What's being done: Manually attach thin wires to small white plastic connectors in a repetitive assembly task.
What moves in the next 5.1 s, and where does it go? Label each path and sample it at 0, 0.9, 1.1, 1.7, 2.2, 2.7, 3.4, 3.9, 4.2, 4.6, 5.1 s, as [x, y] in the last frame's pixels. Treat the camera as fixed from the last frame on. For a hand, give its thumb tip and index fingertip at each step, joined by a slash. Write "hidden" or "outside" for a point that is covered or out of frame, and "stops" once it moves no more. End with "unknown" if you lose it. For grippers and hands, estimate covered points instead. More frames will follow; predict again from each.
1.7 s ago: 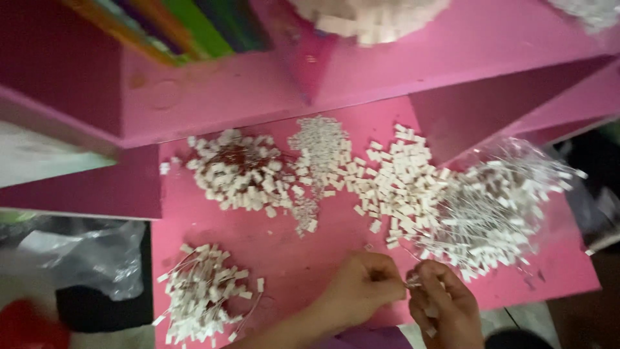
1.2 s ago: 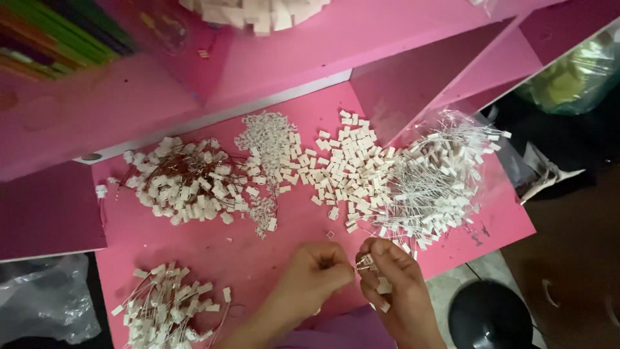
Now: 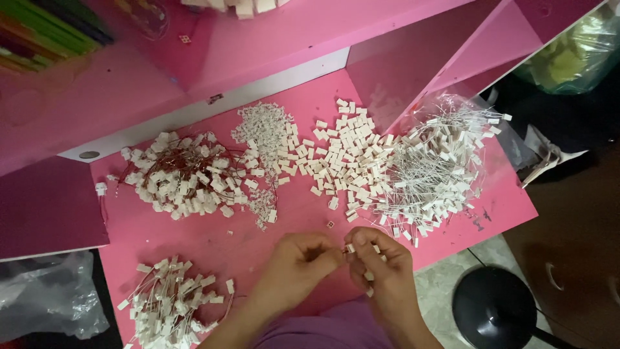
red wire pair with white plug: [340, 253] [326, 270] [314, 267] [309, 272] [319, 261] [331, 248] [329, 255] [344, 298] [338, 271] [342, 283] [349, 299]
white plastic connector housing: [351, 248] [343, 250] [336, 250] [330, 256] [336, 249] [352, 241] [340, 249] [356, 271] [360, 258] [360, 253] [354, 274]
left hand: [340, 257]/[340, 266] [233, 235]/[228, 229] [234, 234]/[231, 226] [319, 243]/[320, 226] [325, 246]/[332, 231] [343, 251]/[345, 234] [334, 257]/[335, 243] [346, 220]/[346, 218] [352, 221]/[347, 216] [339, 229]/[343, 226] [334, 237]/[345, 242]
right hand: [362, 236]/[348, 242] [348, 239]/[342, 245] [342, 243]/[337, 247] [334, 245]/[325, 250] [343, 241]/[337, 242] [363, 234]/[363, 243] [345, 241]/[351, 251] [355, 257]/[355, 267] [360, 242]/[354, 245] [362, 232]/[362, 244] [346, 253]/[340, 262]

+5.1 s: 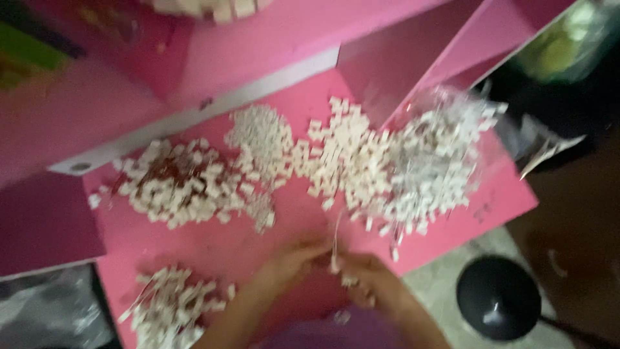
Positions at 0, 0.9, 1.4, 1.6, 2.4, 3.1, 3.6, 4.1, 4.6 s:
red wire pair with white plug: [344, 306] [346, 344] [367, 291] [362, 301] hidden hidden hidden [321, 251] [300, 256]
white plastic connector housing: [348, 280] [342, 321] [377, 267] [373, 272] [351, 258] [344, 262] [336, 262] [349, 239] [321, 239]
white wire pair with white plug: [335, 242] [328, 265] [325, 307] [321, 311] [338, 265] [337, 269] [326, 256] [317, 246] [298, 251]
left hand: [326, 243]/[338, 248] [322, 229]/[330, 229] [349, 276]/[352, 279] [347, 285]/[353, 292] [327, 271]/[326, 279] [329, 283]/[323, 287] [328, 271]/[326, 277] [243, 229]/[245, 223] [261, 238]/[260, 235]
right hand: [339, 259]/[334, 269] [331, 300]/[324, 305] [375, 242]/[361, 237] [374, 246]/[363, 245] [361, 244]/[343, 244] [345, 249]/[341, 247] [337, 248]/[331, 252] [355, 223]/[348, 233] [325, 226]/[320, 235]

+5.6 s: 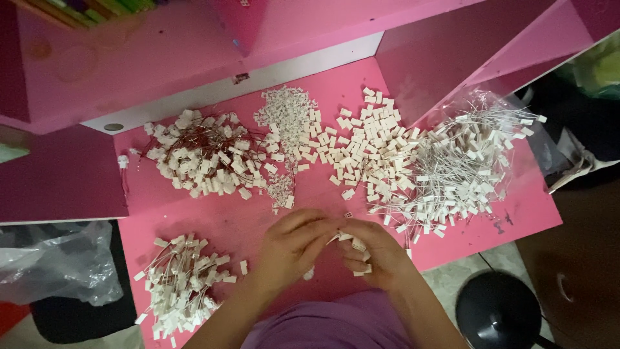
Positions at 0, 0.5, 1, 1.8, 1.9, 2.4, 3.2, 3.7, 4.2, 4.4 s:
red wire pair with white plug: [312, 266] [313, 251] [315, 237] [301, 251] [298, 251] hidden hidden hidden hidden hidden
white plastic connector housing: [344, 236] [341, 231] [340, 229] [320, 242] [317, 243] hidden hidden hidden hidden hidden
white wire pair with white plug: [330, 240] [326, 237] [320, 233] hidden hidden hidden hidden hidden hidden hidden
red wire pair with white plug: [292, 191] [292, 191] [292, 191] [292, 191] [292, 191] [292, 191] [302, 205] [318, 215] [335, 267] [329, 273]
left hand: [329, 232]/[335, 220] [330, 234]/[333, 218] [333, 239]/[333, 222] [317, 251]/[315, 239] [314, 253]/[314, 240] [259, 237]/[259, 224] [310, 202]/[307, 201] [316, 196]/[322, 193] [347, 241]/[356, 242] [350, 244]/[357, 250]
right hand: [345, 222]/[342, 232] [345, 221]/[342, 222] [354, 221]/[351, 222] [326, 234]/[328, 238] [326, 235]/[326, 239] [338, 219]/[338, 230] [320, 222]/[318, 218] [321, 246]/[318, 245] [365, 218]/[357, 221] [358, 223]/[354, 228]

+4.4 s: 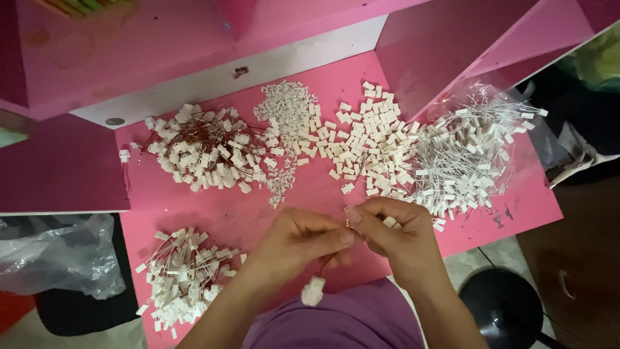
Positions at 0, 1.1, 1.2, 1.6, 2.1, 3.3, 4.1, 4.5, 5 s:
red wire pair with white plug: [325, 264] hidden hidden [321, 265] [321, 266] [322, 258] [316, 254] stops
white plastic connector housing: [389, 222] [353, 214] [354, 215] [362, 212] [363, 210] [359, 209] [347, 215] [338, 219] [345, 239]
handful of white connector housings: hidden [374, 258] [373, 260] [373, 263] [372, 268] [365, 263] [351, 267] [353, 267] [368, 272]
right hand: [355, 217]/[351, 222] [361, 219]/[353, 210] [362, 220]/[360, 210] [372, 212]/[355, 195] [377, 212]/[359, 197] [369, 214]/[357, 195] [355, 220]/[344, 203] [352, 218]/[340, 206] [349, 230]/[348, 240]

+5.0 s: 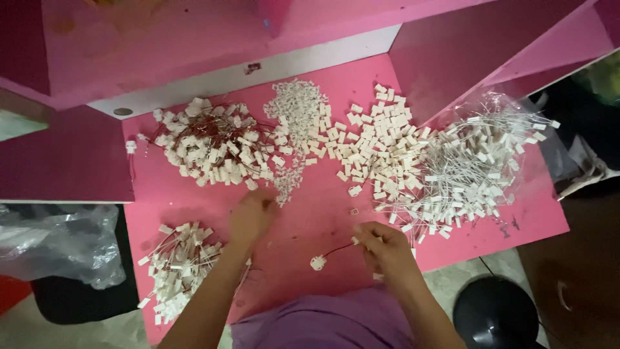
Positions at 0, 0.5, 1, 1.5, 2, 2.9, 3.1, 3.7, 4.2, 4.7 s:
red wire pair with white plug: [333, 252] [328, 252] [323, 257] [333, 233] [346, 248] [364, 269] [362, 265] [357, 254] [353, 246] [372, 258]
white plastic connector housing: [356, 239] [348, 239] [354, 239] [359, 228] [357, 231] [389, 262] hidden hidden hidden [390, 252]
bunch of white wires with plugs: hidden hidden hidden hidden hidden [467, 189] [467, 189] [473, 168] [399, 198] [404, 202]
left hand: [277, 205]/[277, 198] [302, 197]/[297, 195] [341, 226]/[350, 214] [349, 239]/[351, 220] [351, 240]/[354, 224] [391, 219]/[403, 203] [374, 214]/[386, 199] [384, 214]/[387, 193] [368, 212]/[367, 204] [343, 203]/[342, 202]
right hand: [362, 231]/[360, 241] [350, 228]/[347, 237] [354, 227]/[344, 226] [369, 220]/[366, 226] [368, 222]/[368, 232] [394, 246]/[392, 256] [442, 224]/[456, 217] [466, 184]/[496, 180] [377, 222]/[384, 216] [383, 239]/[385, 250]

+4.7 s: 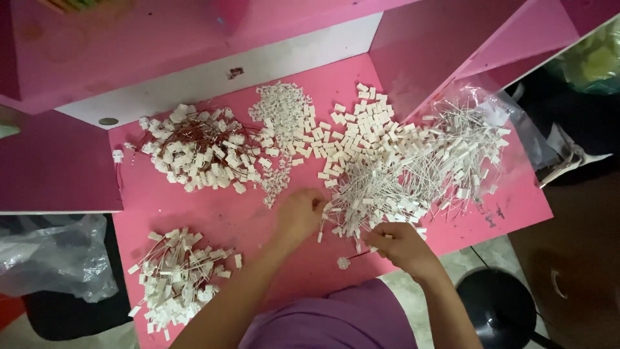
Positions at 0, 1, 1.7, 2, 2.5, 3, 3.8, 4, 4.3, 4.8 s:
red wire pair with white plug: [356, 256] hidden [294, 283] [308, 283] [312, 243] [317, 199] [314, 219] [310, 215] [315, 218] [316, 219]
white plastic connector housing: [374, 248] [332, 238] [326, 263] [329, 266] [347, 227] [349, 215] [341, 221] stops
white wire pair with white plug: [323, 219] [295, 204] [317, 243] [313, 237] [304, 234] [317, 210] [321, 208] [317, 202] [320, 206] [324, 207]
handful of white connector housings: hidden [347, 265] [354, 261] [357, 259] [363, 256] [363, 252] hidden hidden hidden hidden
left hand: [326, 203]/[325, 202] [321, 229]/[324, 217] [314, 229]/[323, 236] [312, 206]/[319, 209] [318, 214]/[319, 216] [322, 219]/[323, 219] [328, 223]/[327, 219] [327, 221]/[326, 213] [329, 221]/[329, 211] [325, 221]/[322, 213]
right hand: [366, 236]/[369, 247] [333, 223]/[326, 232] [319, 250]/[315, 256] [325, 249]/[318, 253] [346, 212]/[333, 202] [358, 205]/[344, 210] [347, 205]/[335, 219] [349, 204]/[334, 216] [347, 203]/[337, 222] [347, 203]/[333, 220]

